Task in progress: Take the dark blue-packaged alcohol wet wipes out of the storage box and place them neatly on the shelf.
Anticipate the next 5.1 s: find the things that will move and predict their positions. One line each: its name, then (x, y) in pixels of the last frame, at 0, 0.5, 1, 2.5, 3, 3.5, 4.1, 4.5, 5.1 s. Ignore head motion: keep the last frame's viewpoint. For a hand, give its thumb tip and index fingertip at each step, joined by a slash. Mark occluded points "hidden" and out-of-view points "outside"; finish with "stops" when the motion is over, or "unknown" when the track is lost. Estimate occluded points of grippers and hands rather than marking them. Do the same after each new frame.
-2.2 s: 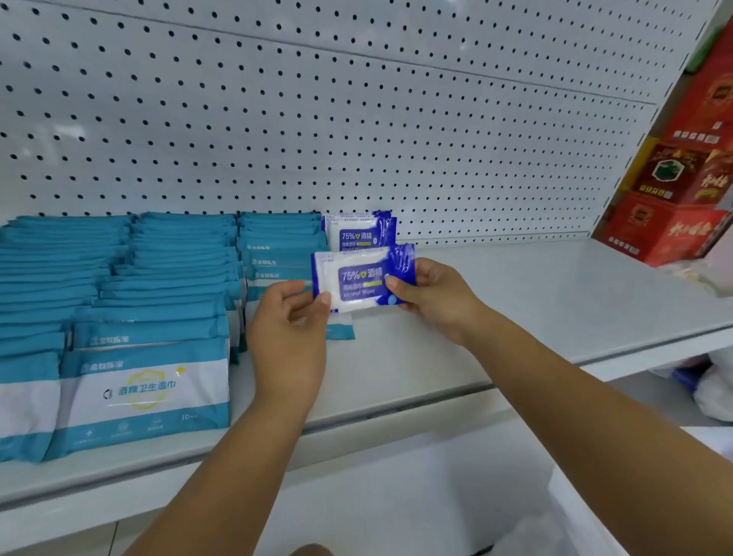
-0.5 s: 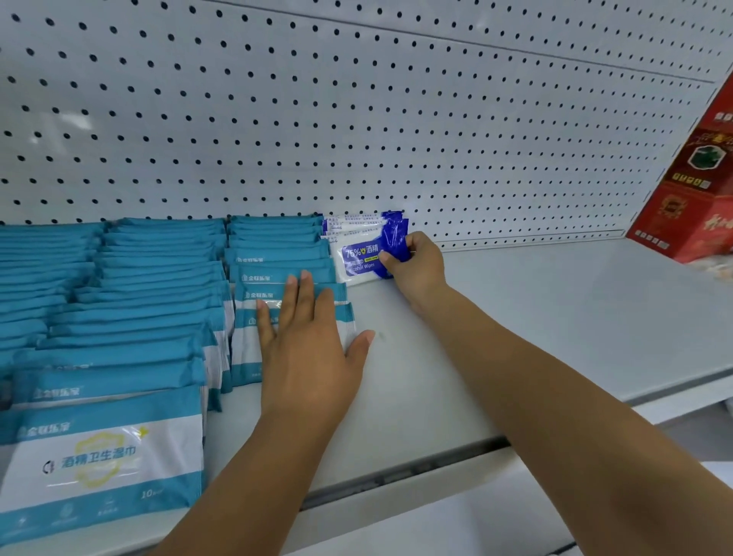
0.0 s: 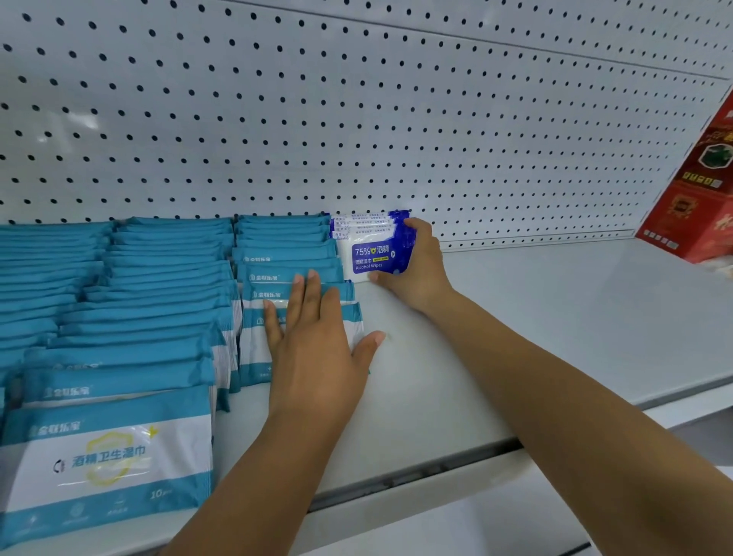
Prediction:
blue and white alcohol wipes pack: hidden hidden hidden hidden outside outside (371, 395) (336, 256) (326, 245)
blue and white alcohol wipes pack: hidden hidden hidden outside outside outside (254, 327) (260, 209) (269, 207)
left hand: (378, 316)/(331, 273) (385, 326)/(352, 292) (638, 443)/(606, 368) outside/(645, 507) outside outside/(588, 536) (223, 310)/(206, 276) (259, 220)/(264, 212) (293, 205)/(279, 207)
right hand: (364, 275)/(401, 227) (421, 286)/(435, 248) (732, 468)/(719, 408) outside outside outside (442, 340)/(449, 323) (388, 225)/(389, 224) (342, 200)/(353, 199)

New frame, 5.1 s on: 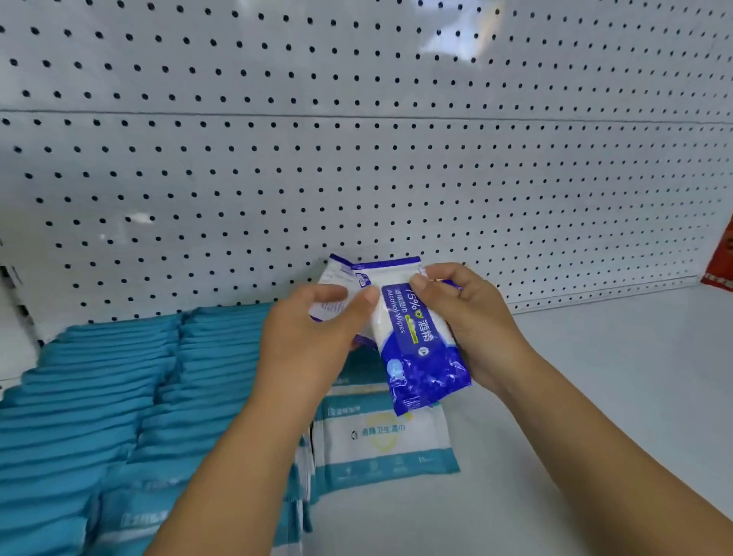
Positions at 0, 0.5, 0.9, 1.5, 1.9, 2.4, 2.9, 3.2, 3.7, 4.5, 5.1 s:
blue and white alcohol wipes pack: (410, 330) (388, 328) (394, 317) (454, 341) (454, 335) (447, 340) (453, 355) stops
blue and white alcohol wipes pack: (341, 292) (331, 288) (341, 273) (346, 300) (349, 302) (356, 305) (401, 320) (417, 318) (385, 322) (444, 290) (464, 306)
left hand: (367, 289)/(349, 291) (344, 295)/(336, 301) (356, 290)/(346, 294) (346, 303)/(338, 299) (348, 306)/(341, 301) (353, 311)/(342, 305) (391, 327)/(357, 293) (410, 365)/(407, 304) (359, 287)/(374, 308) (400, 344)/(411, 335) (421, 362)/(406, 303)
right hand: (416, 280)/(420, 277) (412, 338)/(403, 308) (414, 325)/(398, 307) (464, 331)/(472, 332) (456, 349)/(481, 317) (460, 309)/(486, 288) (438, 307)/(428, 304) (443, 302)/(436, 306) (440, 307)/(430, 310) (442, 330)/(433, 307) (477, 309)/(484, 290)

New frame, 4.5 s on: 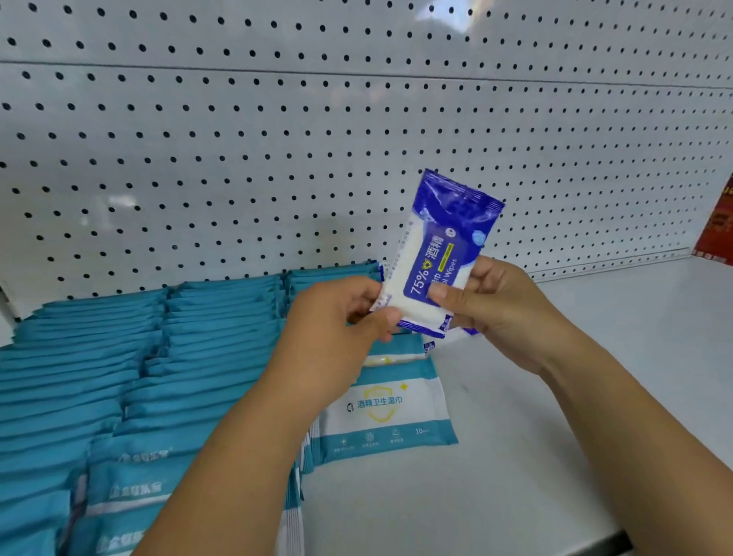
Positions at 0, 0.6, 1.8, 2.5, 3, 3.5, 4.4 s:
blue and white alcohol wipes pack: (439, 254) (458, 273) (445, 314) (445, 302) stops
left hand: (393, 311)/(405, 300) (415, 328)/(399, 269) (438, 400)/(402, 306) (656, 468)/(551, 378) outside outside outside
right hand: (436, 295)/(428, 274) (472, 274)/(479, 258) (451, 310)/(485, 288) (651, 417)/(626, 348) outside outside outside

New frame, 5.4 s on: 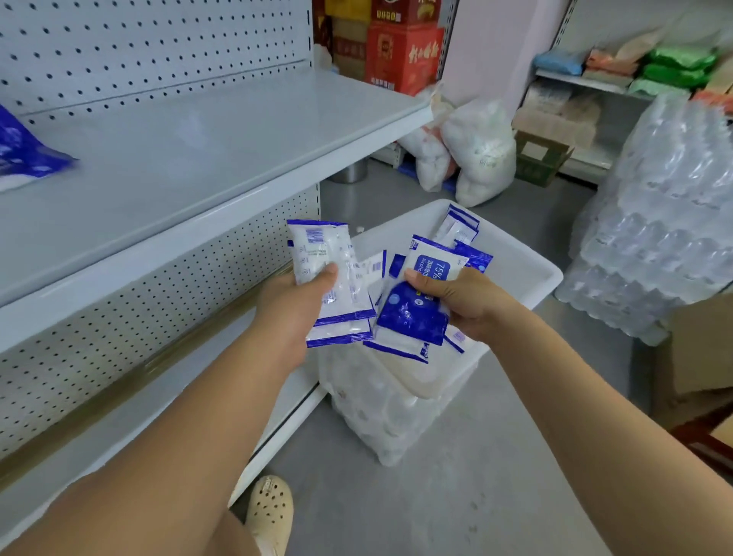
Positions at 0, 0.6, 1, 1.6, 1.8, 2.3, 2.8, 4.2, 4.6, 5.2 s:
blue and white alcohol wipes pack: (421, 290) (438, 309) (312, 262) (17, 181) (13, 185) outside (1, 176) outside outside outside
blue and white alcohol wipes pack: (330, 272) (272, 294) (167, 256) outside outside outside outside outside outside outside
blue and white alcohol wipes pack: (333, 298) (279, 320) (186, 285) outside outside outside outside outside outside outside
left hand: (341, 267)/(338, 274) (283, 286)/(285, 288) (175, 244)/(188, 243) outside outside outside outside outside outside outside
right hand: (402, 274)/(413, 275) (441, 280)/(434, 300) (306, 251)/(308, 243) outside/(43, 160) outside/(27, 155) outside outside outside outside outside

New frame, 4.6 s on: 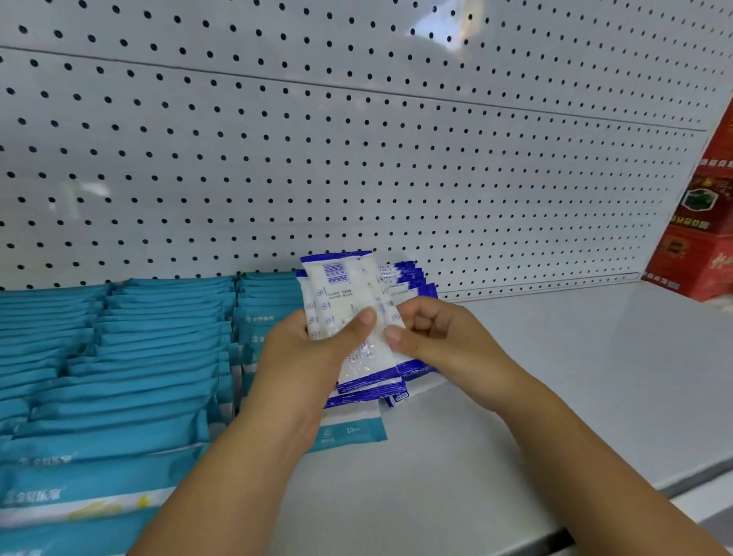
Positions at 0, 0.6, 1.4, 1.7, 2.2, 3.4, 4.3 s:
blue and white alcohol wipes pack: (353, 320) (355, 317) (416, 282) (435, 354) (430, 365) (411, 343) (399, 366)
blue and white alcohol wipes pack: (347, 342) (345, 348) (333, 323) (336, 337) (347, 331) (346, 334) (349, 322)
left hand: (378, 307)/(364, 302) (348, 286)/(353, 305) (337, 296)/(336, 289) (338, 309)/(336, 305) (350, 305)/(350, 301) (345, 310)/(350, 307) (338, 276)/(359, 291)
right hand: (383, 327)/(386, 326) (380, 357)/(372, 321) (443, 287)/(444, 275) (450, 337)/(454, 339) (427, 368)/(433, 354) (421, 297)/(442, 290) (396, 349)/(377, 320)

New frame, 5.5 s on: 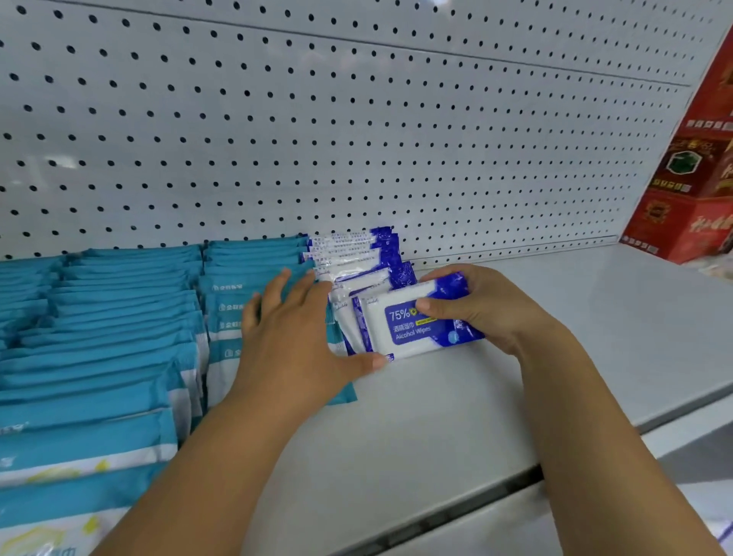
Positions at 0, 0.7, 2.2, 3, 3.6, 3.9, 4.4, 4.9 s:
blue and white alcohol wipes pack: (418, 318) (384, 304) (407, 330) hidden hidden hidden hidden hidden
left hand: (389, 352)/(333, 270) (375, 324)/(331, 271) (567, 437)/(523, 344) outside outside outside outside outside
right hand: (420, 309)/(424, 281) (387, 323)/(408, 265) (662, 449)/(644, 385) outside outside outside outside outside

